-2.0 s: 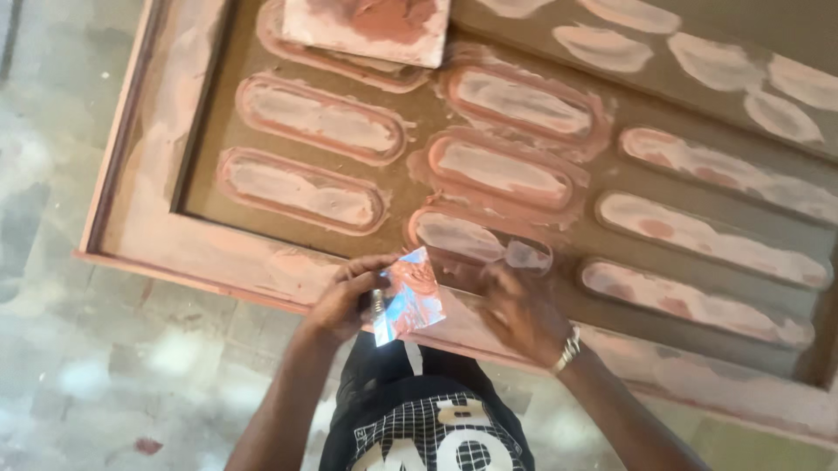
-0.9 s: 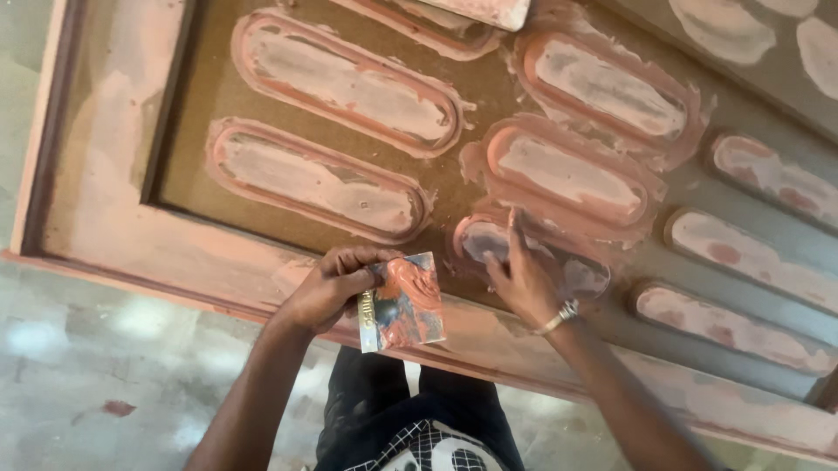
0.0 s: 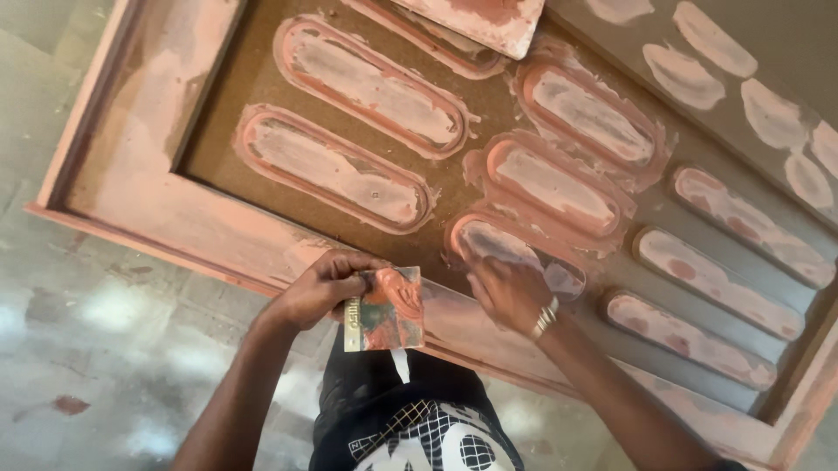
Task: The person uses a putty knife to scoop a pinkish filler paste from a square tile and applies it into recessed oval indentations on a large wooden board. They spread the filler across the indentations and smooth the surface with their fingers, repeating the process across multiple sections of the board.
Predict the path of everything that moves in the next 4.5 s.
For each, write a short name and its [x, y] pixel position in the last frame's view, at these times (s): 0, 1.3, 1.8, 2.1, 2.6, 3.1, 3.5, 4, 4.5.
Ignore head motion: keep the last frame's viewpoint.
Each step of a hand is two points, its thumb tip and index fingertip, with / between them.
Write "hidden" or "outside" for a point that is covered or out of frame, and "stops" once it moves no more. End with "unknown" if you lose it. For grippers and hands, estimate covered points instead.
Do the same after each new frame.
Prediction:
flat metal putty knife: [385, 309] [488, 396] outside outside [366, 160] [350, 135] [468, 121] [585, 308] [562, 385]
left hand: [369, 285]/[390, 274] [469, 371]/[496, 352] [498, 455]/[537, 431] [518, 436]/[547, 421] [333, 132]/[360, 129] [313, 108]/[334, 109] [425, 88]/[453, 73] [557, 251]/[583, 238] [535, 346]/[560, 325]
right hand: [471, 285]/[457, 246] [619, 423]/[555, 394] outside/[619, 422] [555, 419]/[534, 370] [532, 212]/[501, 159] outside [510, 87]/outside [681, 378]/[721, 232] [640, 401]/[640, 353]

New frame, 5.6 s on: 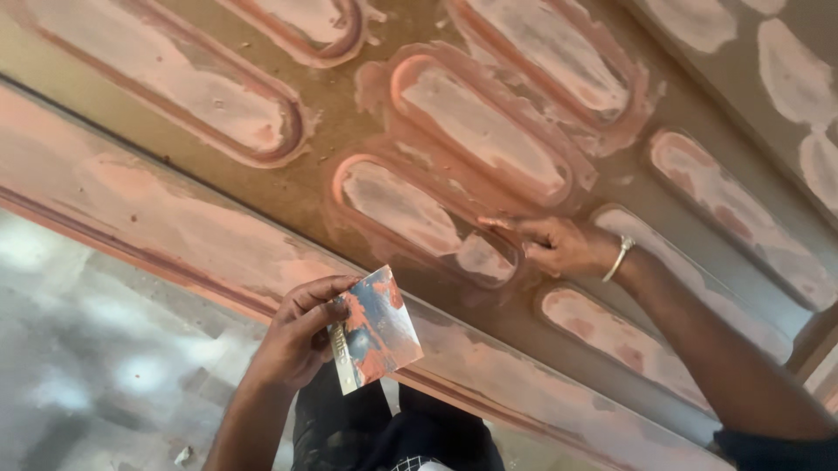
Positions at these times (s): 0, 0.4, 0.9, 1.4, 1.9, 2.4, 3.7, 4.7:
flat metal putty knife: [375, 330] [412, 342] [411, 344] [294, 297] [323, 297] [412, 350] [337, 296] [430, 343]
left hand: [346, 304]/[365, 288] [386, 314]/[402, 300] [386, 309]/[412, 288] [253, 284]/[271, 258] [285, 279]/[305, 261] [383, 329]/[403, 310] [301, 288]/[321, 255] [402, 321]/[422, 305]
right hand: [531, 253]/[489, 223] [523, 329]/[517, 274] [496, 372]/[459, 318] [352, 197]/[368, 126] [437, 289]/[400, 238] [546, 358]/[515, 312] [397, 274]/[353, 234] [536, 353]/[509, 308]

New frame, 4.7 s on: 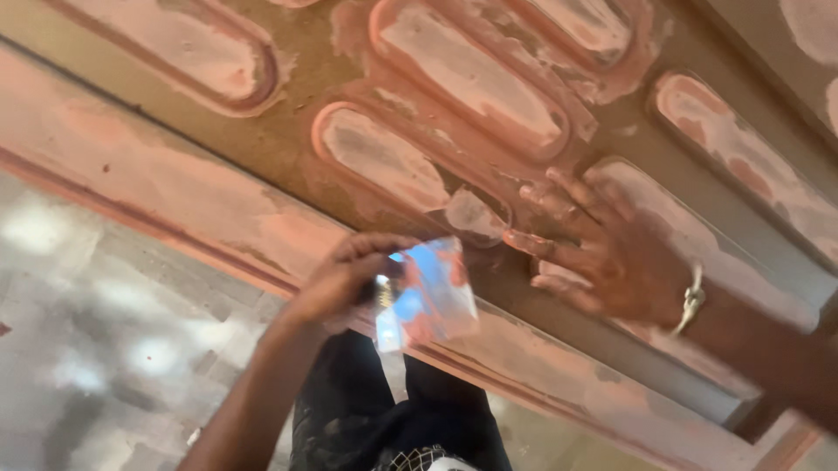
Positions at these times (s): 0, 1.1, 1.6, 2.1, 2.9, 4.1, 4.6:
flat metal putty knife: [426, 294] [449, 215] [504, 339] [647, 420] outside outside outside
left hand: [395, 272]/[416, 257] [423, 182]/[442, 176] [481, 271]/[521, 264] [679, 302]/[740, 270] outside outside outside
right hand: [535, 295]/[501, 245] [509, 313]/[526, 282] [602, 419]/[680, 345] unknown

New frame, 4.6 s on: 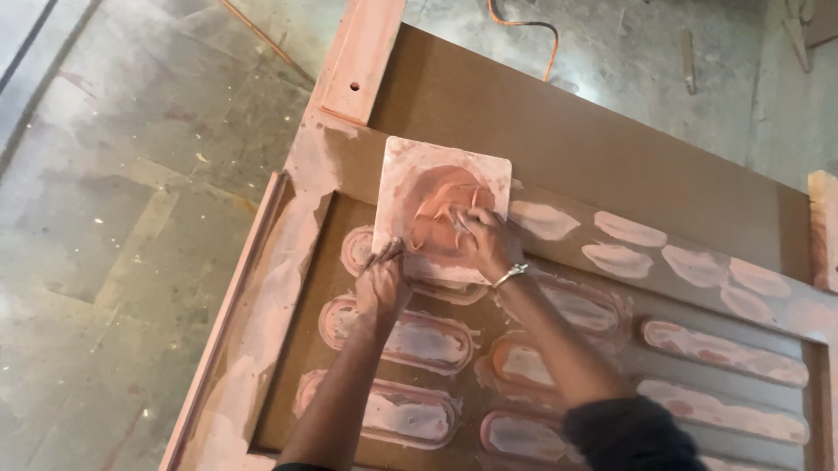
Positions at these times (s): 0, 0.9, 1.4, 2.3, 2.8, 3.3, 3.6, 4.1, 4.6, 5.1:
flat metal putty knife: [460, 222] [427, 261] [432, 224] [453, 277] [684, 333] [665, 319] [687, 323] [680, 309] [712, 323] [755, 331]
left hand: [397, 266]/[400, 242] [393, 270]/[382, 232] [398, 275]/[381, 235] [385, 272]/[368, 235] [555, 351]/[557, 314] [630, 378]/[624, 356] [630, 379]/[624, 352] [675, 390]/[657, 354] [671, 387]/[646, 354] [678, 387]/[663, 359]
right hand: [449, 249]/[444, 234] [436, 257]/[432, 247] [427, 230]/[423, 220] [462, 280]/[457, 274] [695, 340]/[685, 324] [679, 326]/[663, 314] [706, 332]/[691, 318] [698, 323]/[687, 311] [720, 335]/[705, 327] [751, 337]/[740, 334]

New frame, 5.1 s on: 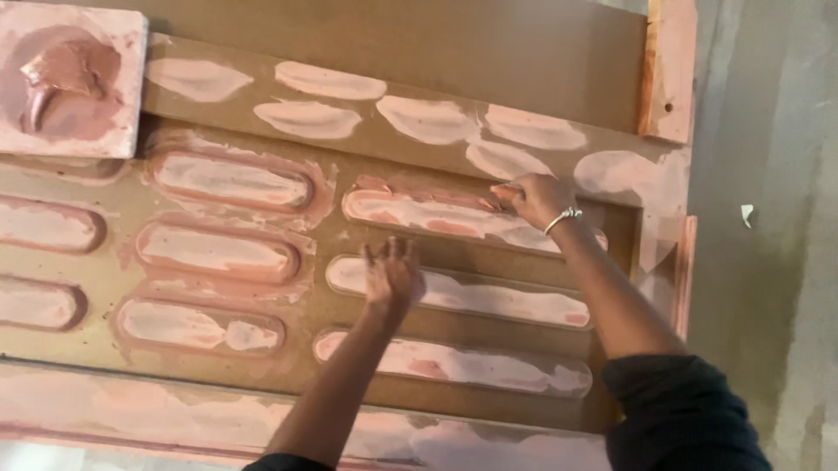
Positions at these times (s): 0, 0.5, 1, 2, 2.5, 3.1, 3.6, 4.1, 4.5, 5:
flat metal putty knife: [504, 196] [493, 212] [554, 218] [586, 218] [548, 233] [360, 240] [367, 248] [401, 246] [444, 255] [436, 252]
left hand: [418, 270]/[411, 242] [447, 285]/[441, 259] [445, 286]/[442, 261] [448, 293]/[447, 265] [429, 288]/[433, 264] [317, 280]/[321, 256] [309, 276]/[316, 261] [323, 285]/[330, 259] [371, 300]/[381, 268] [387, 295]/[392, 270]
right hand: [491, 203]/[494, 203] [505, 211]/[505, 209] [575, 233]/[561, 222] [595, 221]/[589, 214] [545, 237]/[548, 230] [357, 258]/[356, 238] [375, 261]/[365, 245] [402, 257]/[399, 248] [434, 271]/[427, 252] [436, 258]/[436, 246]

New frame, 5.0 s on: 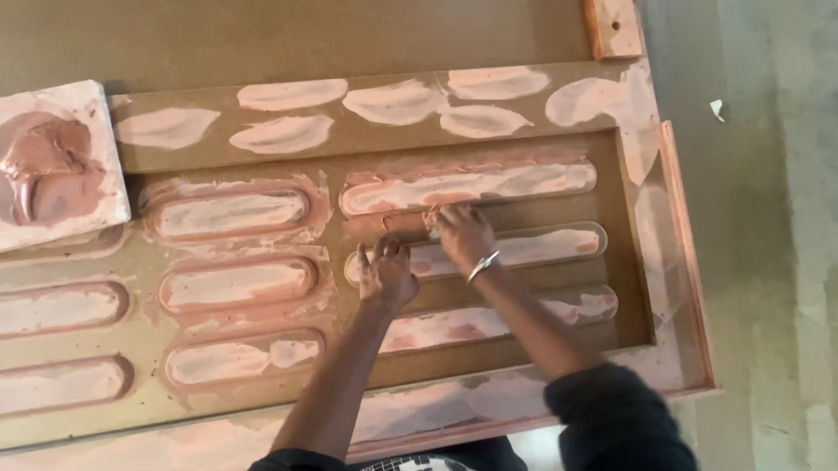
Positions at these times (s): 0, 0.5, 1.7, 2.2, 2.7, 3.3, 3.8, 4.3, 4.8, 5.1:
flat metal putty knife: [441, 220] [495, 220] [556, 219] [602, 207] [616, 195] [615, 204] [631, 193] [361, 147] [88, 163] [149, 173]
left hand: [406, 274]/[404, 248] [435, 267]/[431, 235] [464, 273]/[461, 240] [507, 272]/[503, 230] [510, 277]/[505, 230] [517, 280]/[504, 233] [504, 275]/[499, 233] [373, 254]/[362, 221] [150, 200]/[157, 198] [131, 226]/[140, 217]
right hand: [443, 226]/[440, 214] [502, 226]/[491, 208] [556, 218]/[551, 213] [604, 224]/[594, 210] [612, 218]/[602, 202] [618, 213]/[605, 204] [633, 198]/[624, 190] [369, 151]/[366, 141] [118, 169]/[90, 153] [156, 185]/[160, 181]

